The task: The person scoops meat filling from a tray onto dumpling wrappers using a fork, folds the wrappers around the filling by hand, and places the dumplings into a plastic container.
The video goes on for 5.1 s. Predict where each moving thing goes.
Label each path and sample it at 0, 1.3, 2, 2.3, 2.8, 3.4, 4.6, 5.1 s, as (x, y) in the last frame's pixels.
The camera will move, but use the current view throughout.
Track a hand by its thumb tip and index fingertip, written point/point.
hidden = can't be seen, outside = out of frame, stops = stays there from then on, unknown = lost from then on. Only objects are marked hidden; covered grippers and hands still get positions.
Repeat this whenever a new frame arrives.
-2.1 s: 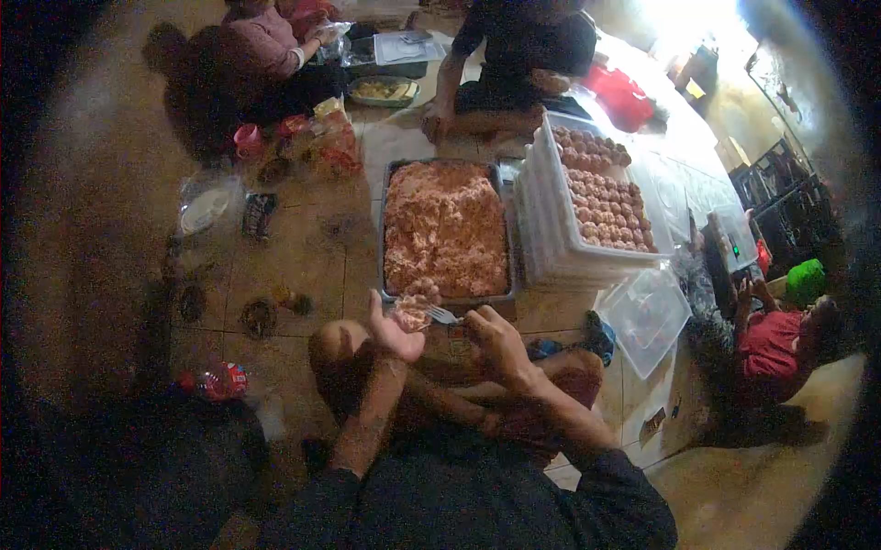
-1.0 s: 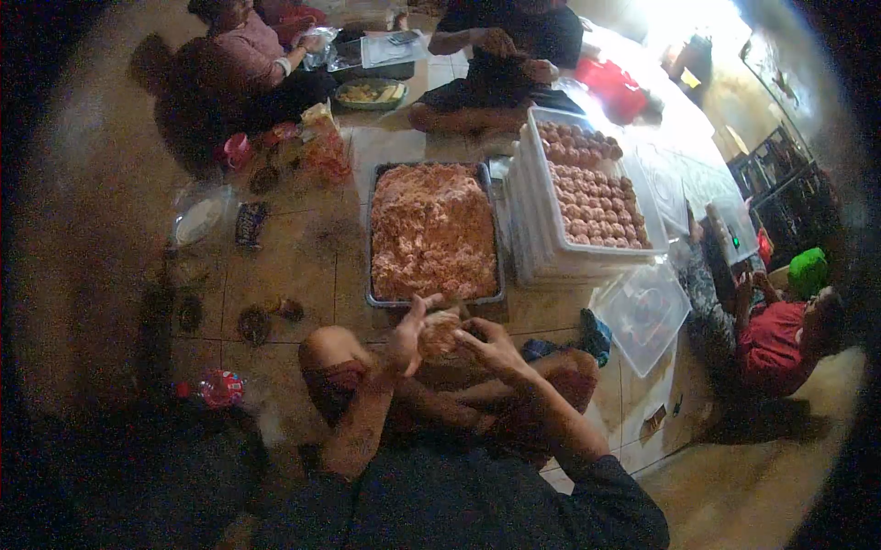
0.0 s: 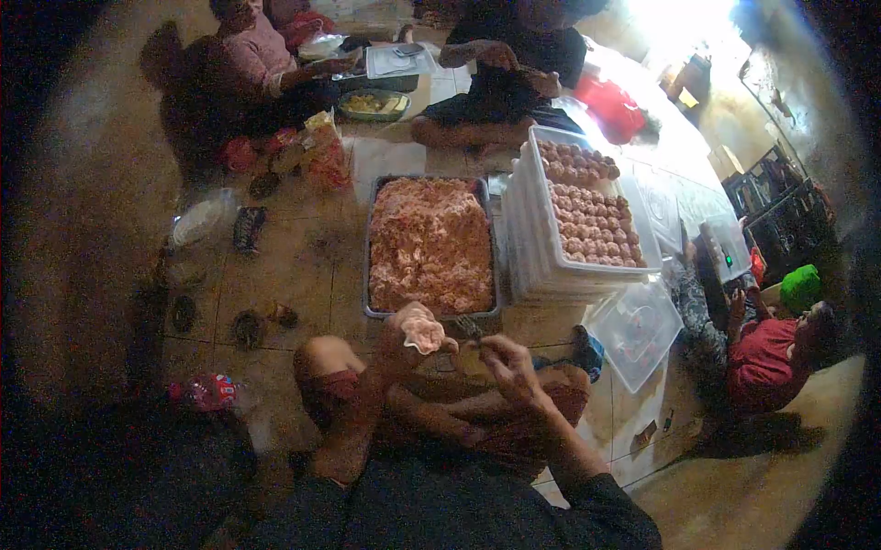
metal fork: (475, 334) (461, 357) (458, 350) (456, 347) (481, 354) (448, 356) stops
meat-filled dumpling: (423, 331) (411, 327) (426, 336) (432, 344) (422, 352) (432, 350) (432, 344) (424, 350)
left hand: (432, 331)/(444, 322) (403, 341)/(431, 325) (439, 356)/(449, 339) (450, 357)/(444, 337) (444, 371)/(440, 351) (444, 358)/(445, 344) (443, 359)/(441, 344) (442, 357)/(433, 348)
right hand: (482, 349)/(478, 343) (467, 379)/(460, 363) (457, 372)/(455, 358) (477, 372)/(479, 353) (495, 366)/(496, 359) (471, 365)/(473, 360) stops

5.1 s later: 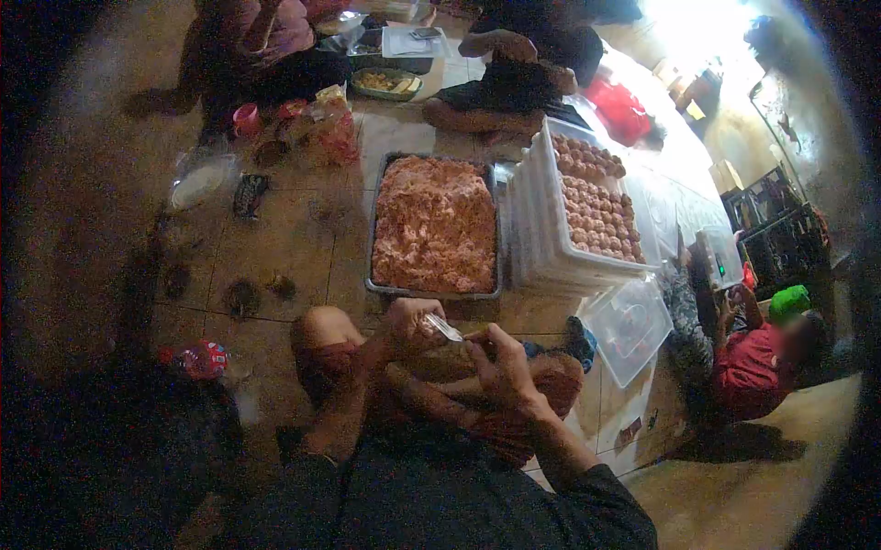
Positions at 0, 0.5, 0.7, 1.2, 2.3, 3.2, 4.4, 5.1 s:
metal fork: (452, 333) (449, 331) (446, 335) (460, 270) (488, 287) (488, 287) (435, 310) (503, 268)
meat-filled dumpling: (428, 324) (428, 319) (429, 324) (425, 296) (613, 184) hidden hidden hidden
left hand: (447, 333)/(437, 324) (455, 327)/(445, 316) (440, 337)/(436, 313) (390, 280)/(433, 293) (429, 307)/(427, 309) (410, 287)/(433, 297) (366, 283)/(437, 264) (448, 315)/(459, 316)
right hand: (474, 342)/(475, 338) (473, 339)/(475, 337) (472, 340)/(473, 336) (470, 274)/(469, 266) (615, 176)/(624, 163) (611, 225)/(609, 220) (451, 325)/(453, 310) (515, 278)/(514, 272)

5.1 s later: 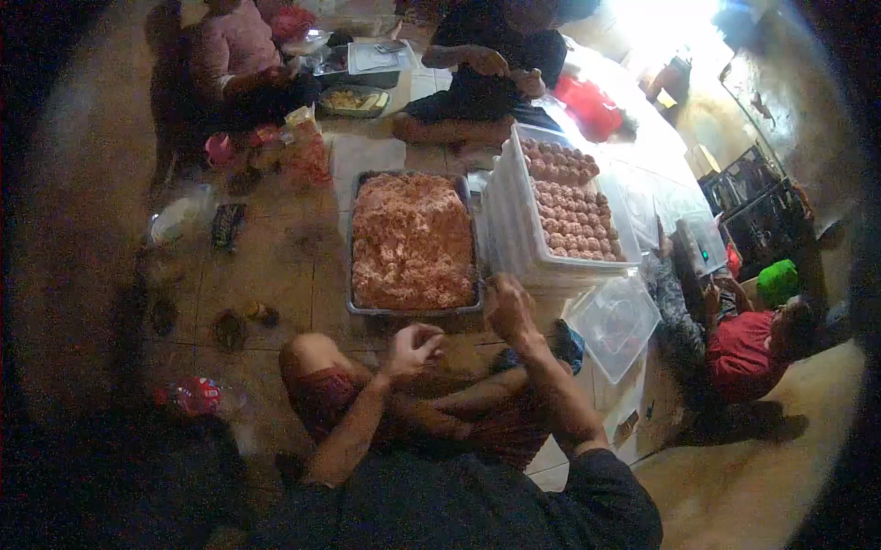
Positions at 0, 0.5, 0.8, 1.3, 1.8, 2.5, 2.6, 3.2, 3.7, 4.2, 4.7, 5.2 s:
metal fork: (482, 280) (473, 275) (472, 271) (474, 266) (461, 299) (421, 330) (418, 339) (425, 320) (451, 300) (435, 282) (452, 261) (457, 253)
dumpling wrapper with meat filling: hidden hidden hidden (459, 345) (434, 297) (398, 321) (391, 324) (402, 323) (390, 321) (399, 335) (403, 338) (383, 337)
left hand: (431, 333)/(443, 332) (470, 370)/(470, 365) (474, 355)/(474, 348) (460, 338)/(471, 332) (386, 274)/(441, 277) (346, 297)/(395, 281) (344, 298)/(397, 285) (374, 293)/(419, 301) (350, 291)/(405, 282) (363, 299)/(417, 305) (379, 306)/(416, 321) (355, 305)/(399, 307)
right hand: (494, 290)/(493, 283) (470, 286)/(477, 271) (461, 279)/(469, 273) (487, 277)/(485, 276) (479, 312)/(471, 302) (451, 346)/(445, 333) (449, 354)/(440, 340) (449, 332)/(444, 324) (465, 317)/(465, 313) (449, 289)/(447, 286) (456, 267)/(459, 259) (466, 255)/(470, 248)

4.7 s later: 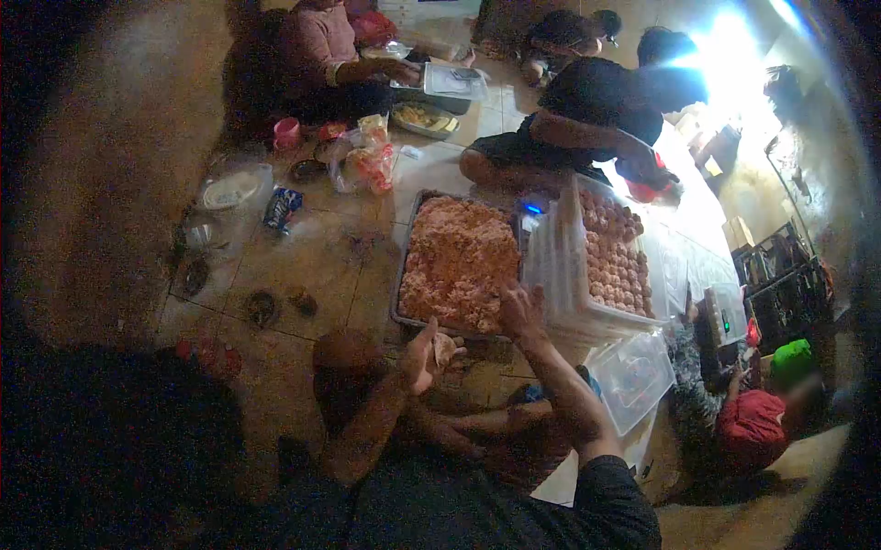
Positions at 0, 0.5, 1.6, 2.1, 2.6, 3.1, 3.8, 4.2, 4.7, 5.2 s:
metal fork: (498, 290) (505, 284) (459, 347) (502, 300) (501, 298) (462, 346) (453, 354) (471, 345) (494, 351) (504, 353)
dumpling wrapper with meat filling: (440, 352) (423, 347) (438, 327) (418, 346) (432, 360) (439, 331) (436, 348) (458, 363) (456, 335) (448, 334)
left hand: (426, 317)/(456, 339) (403, 311)/(444, 323) (398, 298)/(437, 302) (409, 314)/(434, 327) (421, 324)/(448, 340) (411, 297)/(459, 303) (411, 307)/(459, 330) (437, 305)/(475, 340) (443, 315)/(475, 335) (442, 321)/(470, 333)
right hand: (501, 297)/(505, 290) (514, 287)/(517, 282) (485, 359)/(480, 347) (510, 312)/(511, 302) (517, 299)/(512, 288) (488, 357)/(486, 343) (485, 367)/(483, 360) (471, 356)/(470, 352) (500, 355)/(495, 349) (502, 365)/(497, 358)

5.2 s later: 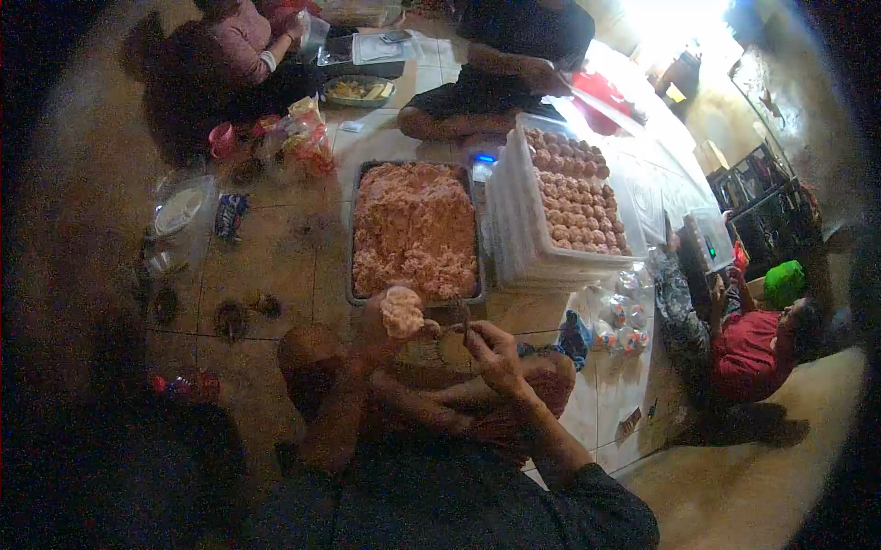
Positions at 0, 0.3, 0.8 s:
left hand: (391, 299)/(425, 305) (408, 311)/(434, 310) (411, 325)/(429, 316)
right hand: (465, 334)/(459, 326) (451, 347)/(443, 340) (443, 355)/(433, 344)

